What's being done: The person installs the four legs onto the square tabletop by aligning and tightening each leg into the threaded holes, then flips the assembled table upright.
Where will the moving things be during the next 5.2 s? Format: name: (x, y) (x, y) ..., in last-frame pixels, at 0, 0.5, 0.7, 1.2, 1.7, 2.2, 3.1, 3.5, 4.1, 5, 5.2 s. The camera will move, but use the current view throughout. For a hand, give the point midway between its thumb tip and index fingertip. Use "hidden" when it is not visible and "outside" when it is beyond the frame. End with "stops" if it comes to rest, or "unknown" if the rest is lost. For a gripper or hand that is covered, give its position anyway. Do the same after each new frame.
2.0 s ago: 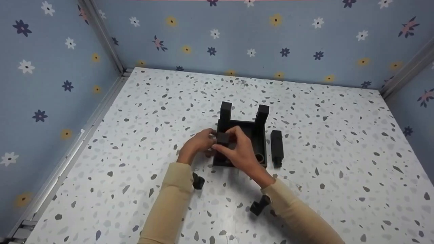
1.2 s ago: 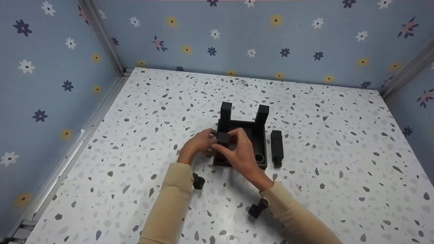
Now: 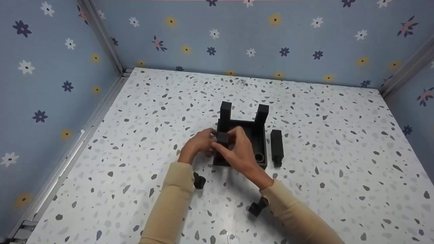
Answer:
right hand: (215, 137) (215, 137) (215, 137) (221, 134) (241, 124) (256, 120) (273, 121) (276, 122) (277, 124) (272, 130) (272, 131)

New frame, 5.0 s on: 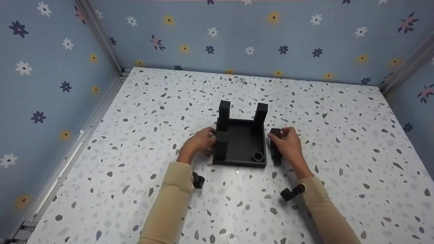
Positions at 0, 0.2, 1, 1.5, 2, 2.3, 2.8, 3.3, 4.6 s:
black table leg: (276, 146) (276, 146) (276, 143) (276, 139) (272, 136) (267, 138) (263, 142) (263, 146) (262, 147)
right hand: (271, 129) (271, 130) (276, 125) (278, 121) (275, 120) (269, 123) (265, 129) (264, 136) (260, 132)

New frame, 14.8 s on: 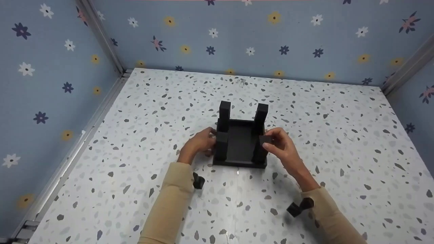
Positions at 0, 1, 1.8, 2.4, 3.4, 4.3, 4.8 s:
right hand: (260, 137) (258, 134) (258, 135) (259, 136) (256, 138) (268, 125) (261, 128)

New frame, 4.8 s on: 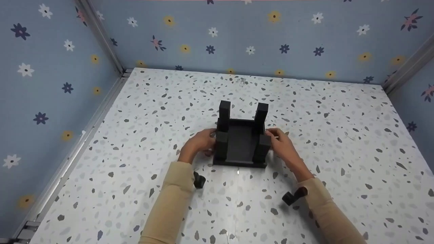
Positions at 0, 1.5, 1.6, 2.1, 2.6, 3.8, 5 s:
black square tabletop with two fitted legs: (241, 142) (243, 136) (244, 135) (249, 132) (255, 123) stops
black table leg: (262, 149) (265, 151) (266, 152) (268, 160) (269, 159) (268, 154) (267, 155)
black table leg: (222, 146) (223, 147) (223, 148) (225, 154) (229, 156) (229, 150) (231, 151)
left hand: (215, 132) (217, 123) (217, 122) (220, 122) (222, 117) stops
right hand: (261, 127) (263, 123) (264, 123) (267, 124) (276, 118) (279, 126) (276, 132)

